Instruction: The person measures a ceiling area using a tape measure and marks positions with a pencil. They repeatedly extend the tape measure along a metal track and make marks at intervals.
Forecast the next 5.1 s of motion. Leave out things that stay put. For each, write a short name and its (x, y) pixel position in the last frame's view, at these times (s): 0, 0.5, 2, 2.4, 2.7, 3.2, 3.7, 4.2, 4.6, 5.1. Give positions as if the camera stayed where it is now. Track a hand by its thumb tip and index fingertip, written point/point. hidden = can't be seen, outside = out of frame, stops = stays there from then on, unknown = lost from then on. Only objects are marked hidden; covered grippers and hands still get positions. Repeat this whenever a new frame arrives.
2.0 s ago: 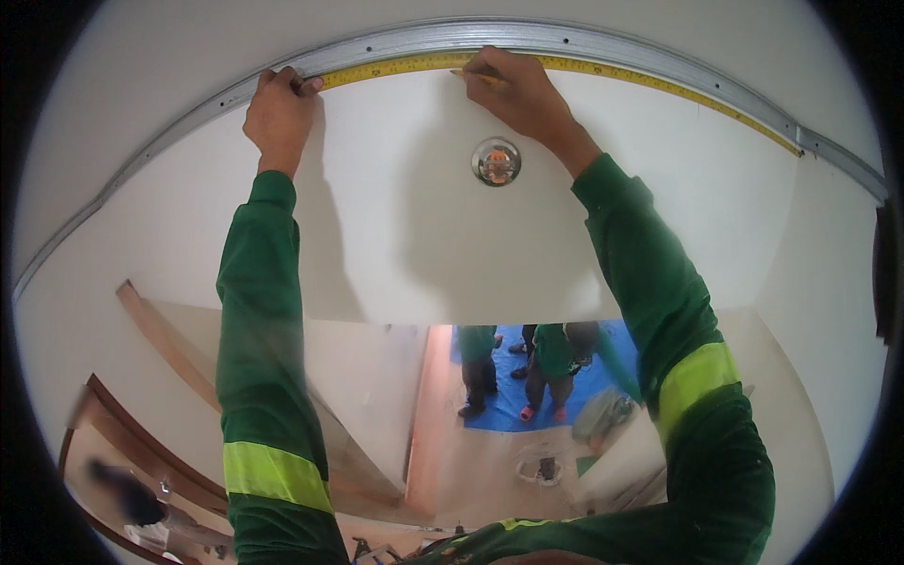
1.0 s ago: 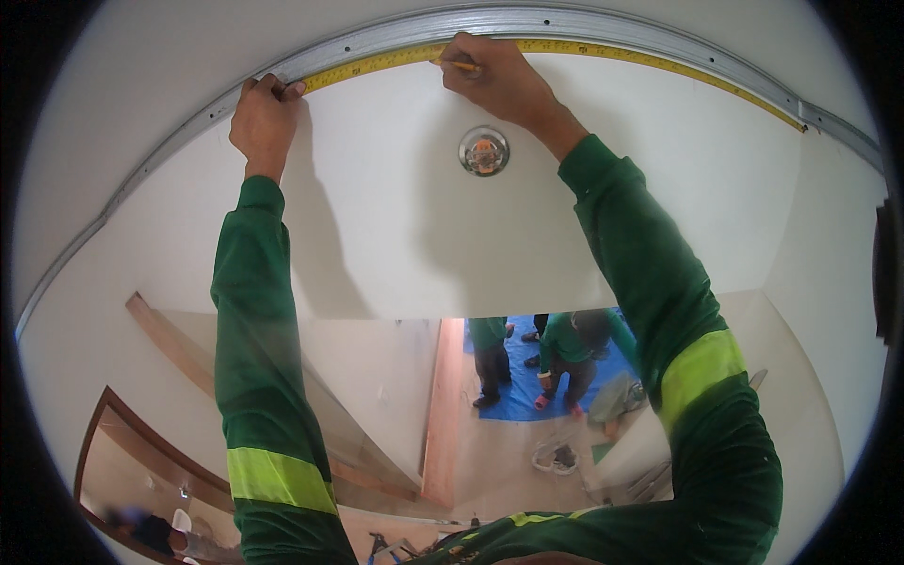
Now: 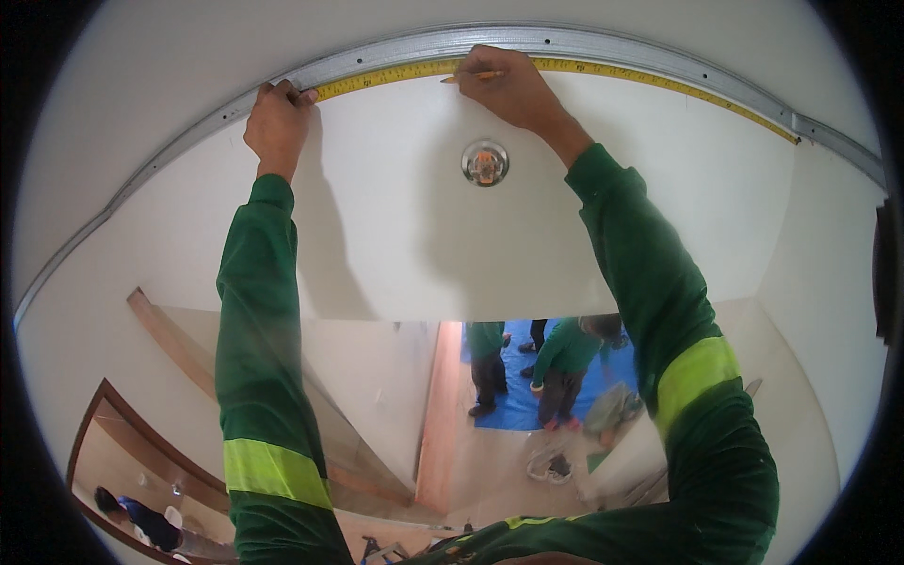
yellow tape measure: (424, 68) (444, 67) (408, 73) (426, 67) (460, 61) (540, 66) (567, 65) stops
yellow pencil: (473, 76) (483, 86) (515, 76) (531, 73) (595, 70) (689, 92) hidden hidden hidden hidden
left hand: (312, 93)/(296, 101) (305, 94)/(288, 102) (306, 100)/(290, 105) (303, 96)/(287, 104) (303, 96)/(285, 104) (300, 95)/(282, 102) (296, 97)/(278, 103) (291, 98)/(272, 104) stops
right hand: (459, 81)/(466, 82) (466, 90)/(472, 87) (501, 76)/(504, 79) (516, 73)/(520, 73) (579, 64)/(577, 58) (702, 90)/(680, 74) (709, 92)/(689, 76) (708, 94)/(687, 76) (707, 95)/(684, 78) (700, 90)/(676, 75)

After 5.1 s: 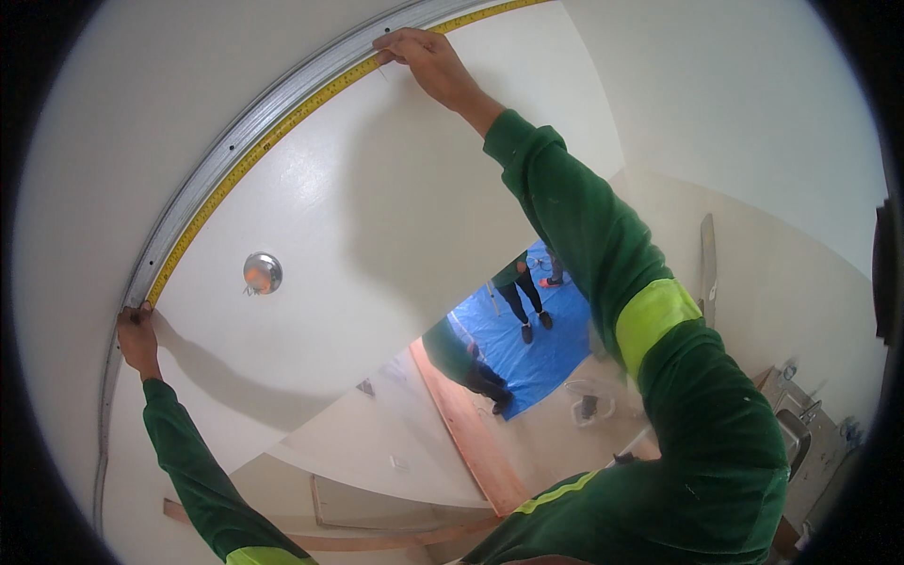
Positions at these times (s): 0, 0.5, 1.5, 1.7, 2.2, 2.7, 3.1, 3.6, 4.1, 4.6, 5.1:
yellow tape measure: (290, 121) (288, 122) (299, 112) (300, 113) (302, 114) (297, 111) (298, 109) (301, 108) (304, 106) (316, 99) (308, 108)
yellow pencil: hidden hidden hidden hidden hidden hidden (428, 49) (409, 59) (410, 58) (412, 57) (418, 45)
right hand: (399, 42)/(376, 47) (416, 44)/(404, 39) (412, 64)/(406, 48) (411, 64)/(405, 49) (415, 63)/(406, 47) (421, 53)/(412, 36) (419, 51)/(413, 36) (403, 66)/(398, 61) (403, 63)/(400, 58) (399, 66)/(399, 60) (403, 59)/(402, 57)

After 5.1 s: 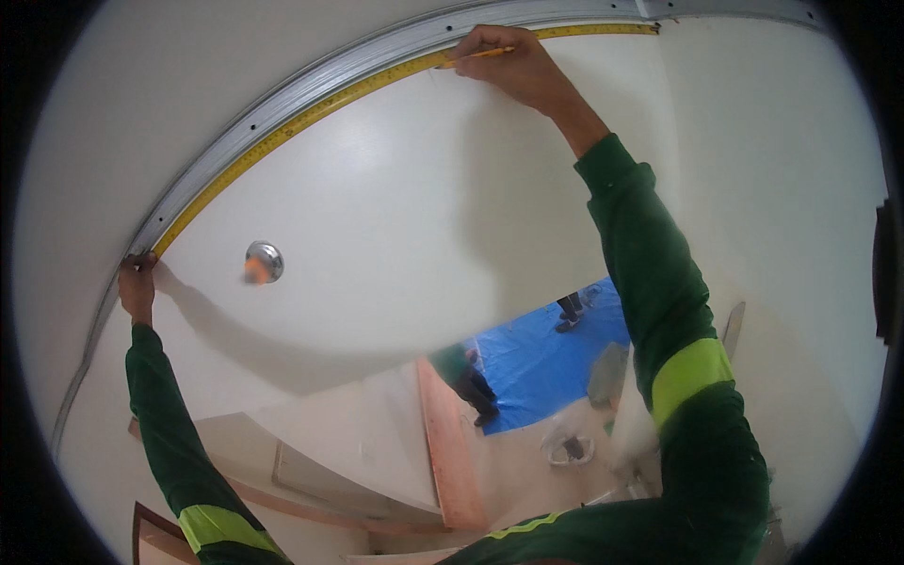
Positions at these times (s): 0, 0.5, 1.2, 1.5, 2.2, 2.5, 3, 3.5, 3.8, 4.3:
yellow pencil: (476, 56) (467, 62) (448, 59) (467, 57) (465, 59) (466, 56) (458, 62) (471, 66) (474, 13) (470, 51)
right hand: (455, 69)/(454, 65) (447, 71)/(454, 71) (452, 60)/(455, 67) (451, 59)/(455, 61) (443, 65)/(448, 64) (443, 64)/(445, 60) (444, 65)/(450, 63) (454, 68)/(459, 69) (469, 31)/(457, 41) (445, 73)/(447, 64)

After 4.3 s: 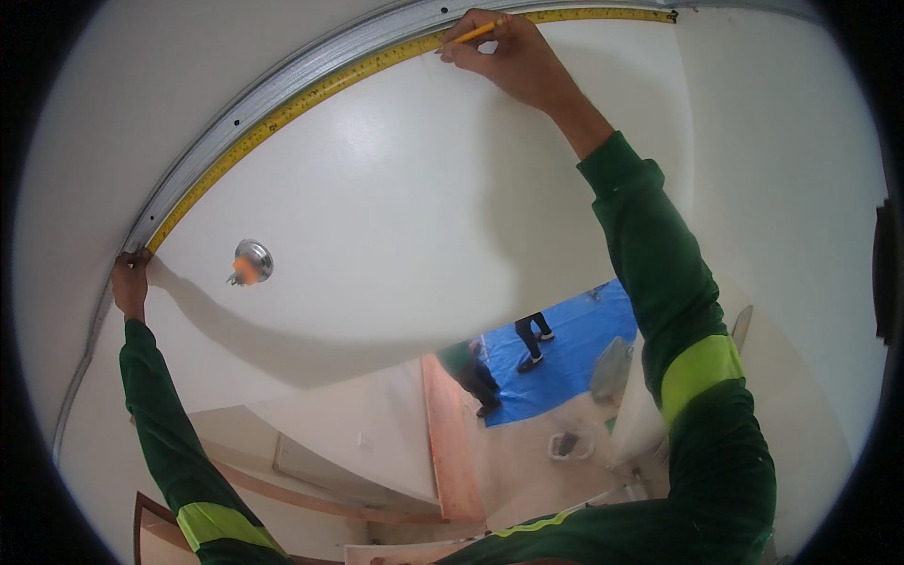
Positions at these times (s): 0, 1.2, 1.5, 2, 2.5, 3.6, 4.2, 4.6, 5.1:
yellow tape measure: (339, 82) (337, 80) (336, 79) (342, 75) (338, 79) (210, 180) (206, 183) (209, 180) (315, 460)
yellow pencil: (472, 34) (466, 38) (465, 38) (466, 45) (466, 43) (234, 165) (226, 169) (258, 155) (449, 433)
left hand: (143, 251)/(134, 256) (141, 252)/(133, 260) (142, 252)/(134, 258) (141, 252)/(133, 257) (141, 254)/(131, 260) (153, 242)/(146, 246) (154, 238)/(148, 239) (139, 260)/(137, 269) (258, 484)/(248, 473)
right hand: (443, 58)/(447, 49) (439, 53)/(450, 52) (441, 53)/(456, 57) (444, 57)/(466, 59) (446, 55)/(455, 59) (228, 183)/(226, 172) (220, 189)/(223, 180) (246, 171)/(246, 159) (421, 425)/(409, 424)

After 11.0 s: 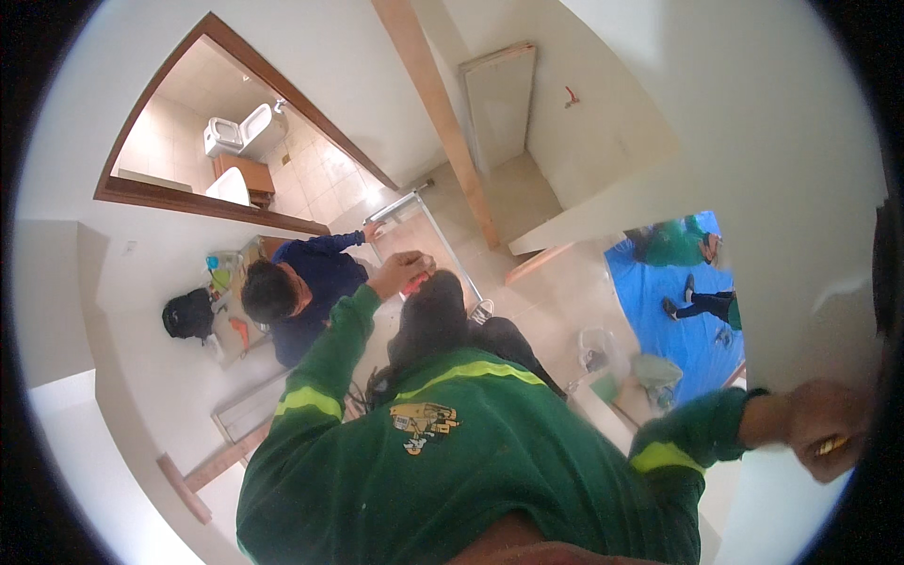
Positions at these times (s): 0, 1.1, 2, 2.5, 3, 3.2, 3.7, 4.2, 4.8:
yellow tape measure: (415, 282) outside hidden hidden hidden (840, 120) (634, 248) (412, 453) (359, 534)
yellow pencil: hidden (813, 182) hidden (510, 378) hidden hidden hidden hidden hidden
left hand: (428, 258)/(431, 270) outside unknown

